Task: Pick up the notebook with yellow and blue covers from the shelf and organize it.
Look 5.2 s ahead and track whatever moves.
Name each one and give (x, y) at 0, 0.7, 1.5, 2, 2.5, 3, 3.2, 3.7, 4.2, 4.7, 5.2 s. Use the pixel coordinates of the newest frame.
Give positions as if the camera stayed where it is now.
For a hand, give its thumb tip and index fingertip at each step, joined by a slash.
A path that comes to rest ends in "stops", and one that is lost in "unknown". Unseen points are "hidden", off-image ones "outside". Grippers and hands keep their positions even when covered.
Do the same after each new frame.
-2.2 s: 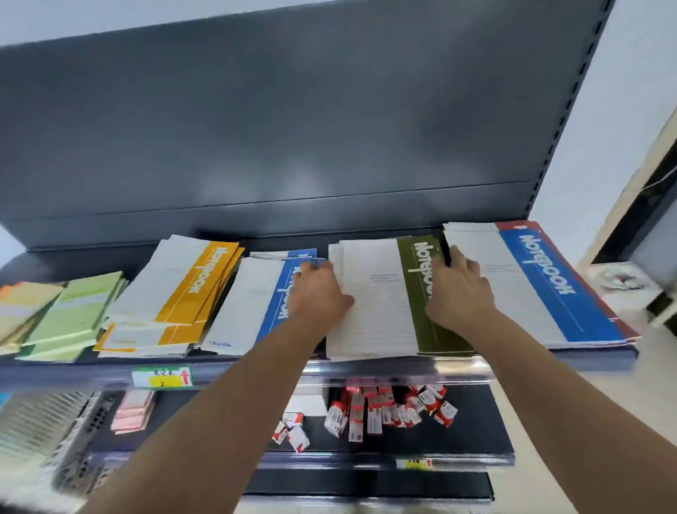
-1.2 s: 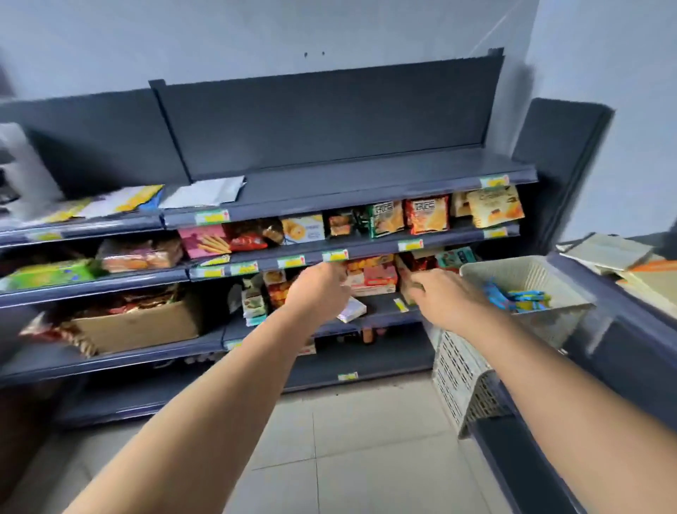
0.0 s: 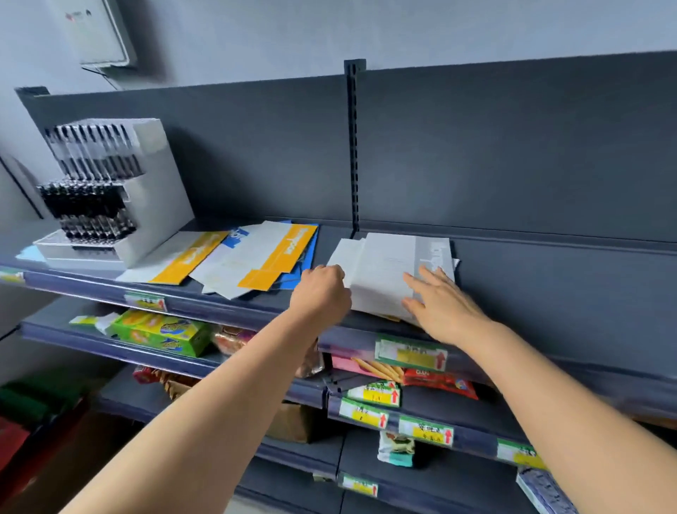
gray-striped notebook: (402, 273) (471, 282) (507, 282) stops
bunch of yellow-striped notebooks: (345, 260) (392, 283) (415, 283) (371, 250) (314, 242) (264, 252) (262, 241) (355, 251) hidden hidden hidden
left hand: (344, 284)/(339, 273) (386, 275)/(356, 256) (416, 281)/(389, 267) (359, 246)/(342, 236) (230, 242)/(233, 241) (257, 245)/(245, 244) (252, 231)/(254, 226) (346, 227)/(346, 219) outside unknown
right hand: (401, 293)/(404, 269) (464, 292)/(475, 278) (415, 305)/(419, 265) (396, 257)/(406, 242) (339, 249)/(343, 226) (278, 260)/(305, 246) (277, 246)/(315, 230) (373, 269)/(390, 243) unknown

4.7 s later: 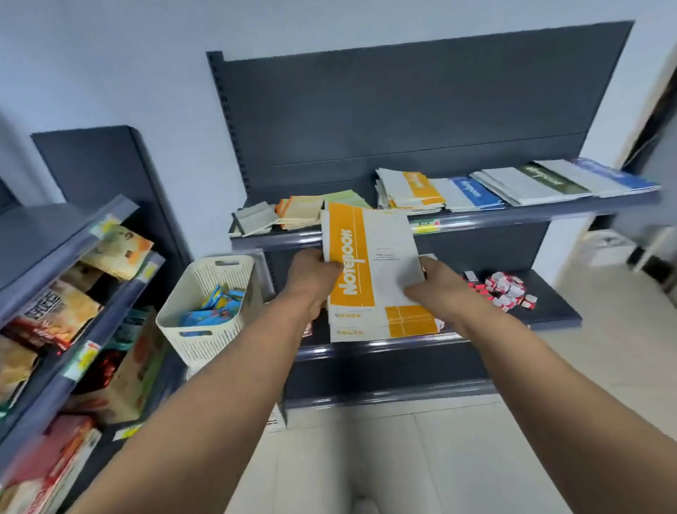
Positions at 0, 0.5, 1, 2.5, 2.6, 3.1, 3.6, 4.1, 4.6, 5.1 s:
bunch of yellow-striped notebooks: (374, 273) (421, 192) (445, 178) hidden hidden hidden hidden hidden hidden hidden
left hand: (342, 266)/(347, 264) (400, 181)/(398, 175) (429, 168)/(424, 166) unknown
right hand: (405, 284)/(401, 267) (439, 196)/(444, 192) (468, 178)/(465, 175) outside unknown

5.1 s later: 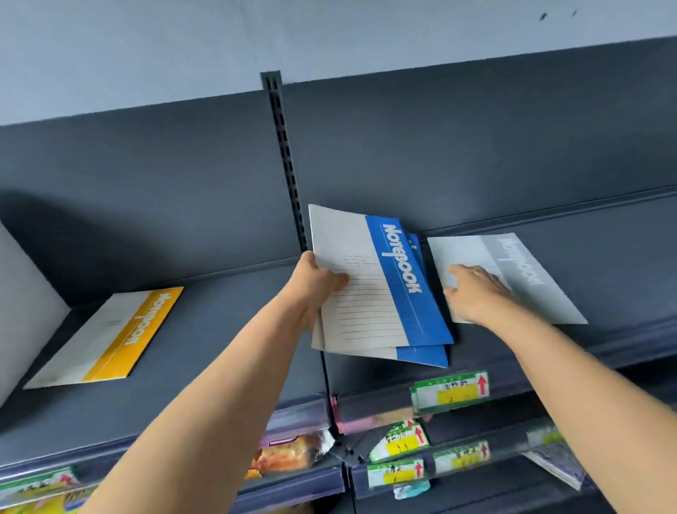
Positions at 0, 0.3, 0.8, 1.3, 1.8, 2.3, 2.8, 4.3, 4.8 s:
gray-striped notebook: (506, 276) (499, 282) (490, 253) (331, 259) (308, 270) (334, 261) outside hidden hidden
bunch of blue-striped notebooks: (376, 286) (425, 279) (441, 278) (287, 315) (252, 327) (259, 316) (580, 350) hidden hidden
single yellow-striped notebook: (109, 336) (109, 336) (109, 336) (109, 336) (154, 331) (183, 297) (442, 268) hidden hidden
left hand: (347, 280)/(337, 262) (398, 277)/(383, 260) (408, 282)/(398, 269) (249, 323)/(231, 312) (139, 335)/(137, 337) (158, 294)/(144, 298) (451, 280)/(443, 288) unknown
right hand: (449, 283)/(453, 266) (498, 300)/(552, 269) (499, 265)/(495, 255) (333, 313)/(329, 278) (291, 323)/(292, 292) (301, 318)/(307, 284) outside unknown

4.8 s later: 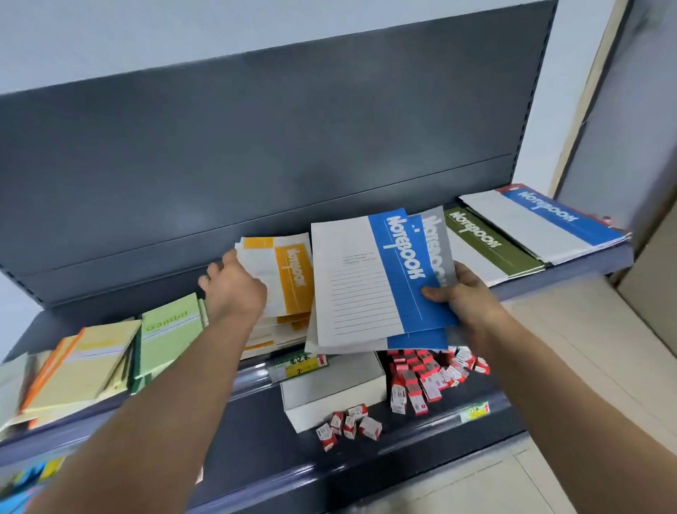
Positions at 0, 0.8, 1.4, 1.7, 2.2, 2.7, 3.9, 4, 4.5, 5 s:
gray-striped notebook: (436, 249) (491, 222) (633, 191) (666, 217) (670, 212) (476, 227) hidden hidden hidden hidden
bunch of blue-striped notebooks: (376, 282) (397, 211) (510, 196) (524, 217) (537, 222) (561, 220) stops
single yellow-striped notebook: (277, 277) (256, 289) stops
stack of green and gray notebooks: (487, 244) (487, 244) (487, 244) (487, 244) (487, 244) (487, 244) (500, 177) (506, 165) (491, 185) (469, 224)
left hand: (249, 278)/(230, 253) (373, 202)/(363, 198) (488, 189)/(492, 184) (505, 206)/(496, 204) (547, 192)/(536, 205) (442, 223)/(439, 219) (441, 216)/(427, 198) (444, 209)/(428, 188) (442, 220)/(421, 205) (432, 227)/(407, 230)
right hand: (420, 292)/(427, 266) (521, 212)/(517, 208) (672, 197)/(665, 181) outside outside (512, 216)/(504, 212) (487, 198)/(497, 182) (493, 191)/(507, 172) (493, 208)/(499, 177) (473, 217)/(473, 209)

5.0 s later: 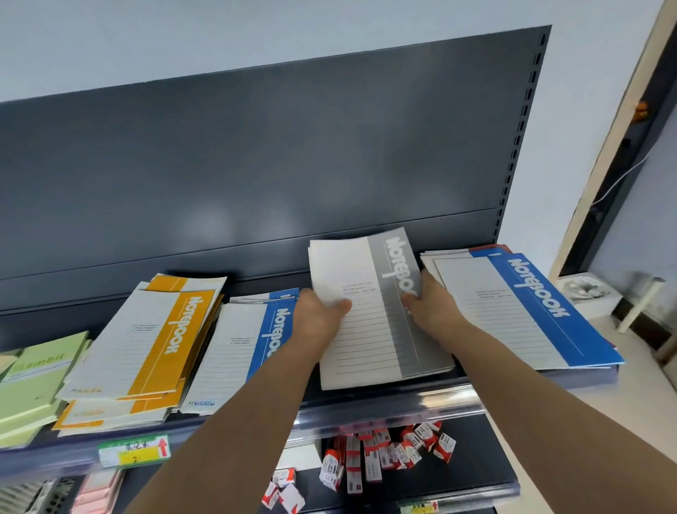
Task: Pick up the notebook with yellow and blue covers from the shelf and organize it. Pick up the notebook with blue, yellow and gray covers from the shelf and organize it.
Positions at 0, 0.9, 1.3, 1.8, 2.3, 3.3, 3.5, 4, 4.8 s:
stack of green and gray notebooks: (376, 309) (372, 327) stops
stack of large blue and red notebooks: (476, 251) (485, 314) (483, 316) (491, 302) (502, 239) (512, 251) (512, 237) (498, 309) (481, 307)
left hand: (348, 299)/(325, 295) (489, 297)/(465, 288) (487, 294)/(459, 287) (498, 281)/(476, 278) (502, 255)/(487, 229) (495, 273)/(471, 237) (496, 261)/(470, 227) (474, 303)/(444, 288) (218, 364)/(210, 357)
right hand: (404, 292)/(412, 280) (525, 300)/(522, 279) (521, 309)/(539, 291) (538, 298)/(549, 290) (565, 258)/(575, 237) (571, 255)/(591, 219) (575, 231)/(585, 193) (523, 290)/(532, 275) (288, 351)/(280, 330)

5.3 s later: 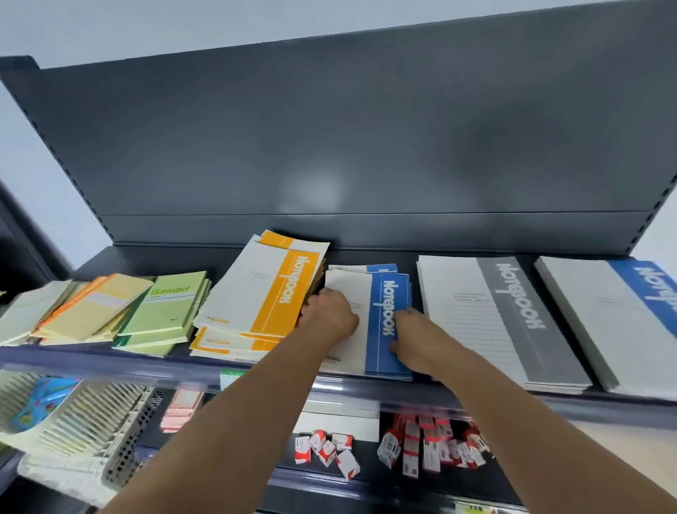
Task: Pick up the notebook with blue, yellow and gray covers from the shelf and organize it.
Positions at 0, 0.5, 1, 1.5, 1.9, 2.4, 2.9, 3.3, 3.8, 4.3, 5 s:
stack of small blue notebooks: (365, 321) (376, 262) (365, 275) (374, 316) (367, 312) (367, 312) (367, 312) (367, 312) (367, 312) (367, 312) hidden
stack of yellow-striped notebooks: (262, 296) (262, 296) (262, 296) (262, 296) (275, 291) (284, 293) (301, 295) (310, 287) (299, 287) (300, 252) (385, 307)
left hand: (353, 317)/(328, 299) (355, 272)/(350, 254) (348, 280)/(335, 262) (357, 306)/(339, 287) (251, 272)/(251, 259) (244, 284)/(233, 296) (251, 271)/(243, 284) (254, 262)/(257, 264) (250, 284)/(245, 279) (245, 248)/(245, 240) (353, 294)/(347, 287)
right hand: (393, 342)/(394, 329) (397, 281)/(415, 250) (400, 282)/(404, 260) (400, 321)/(405, 281) (339, 296)/(336, 286) (284, 293)/(307, 286) (293, 291)/(305, 292) (301, 293)/(315, 292) (297, 289)/(321, 279) (297, 264)/(316, 251) (396, 311)/(406, 301)

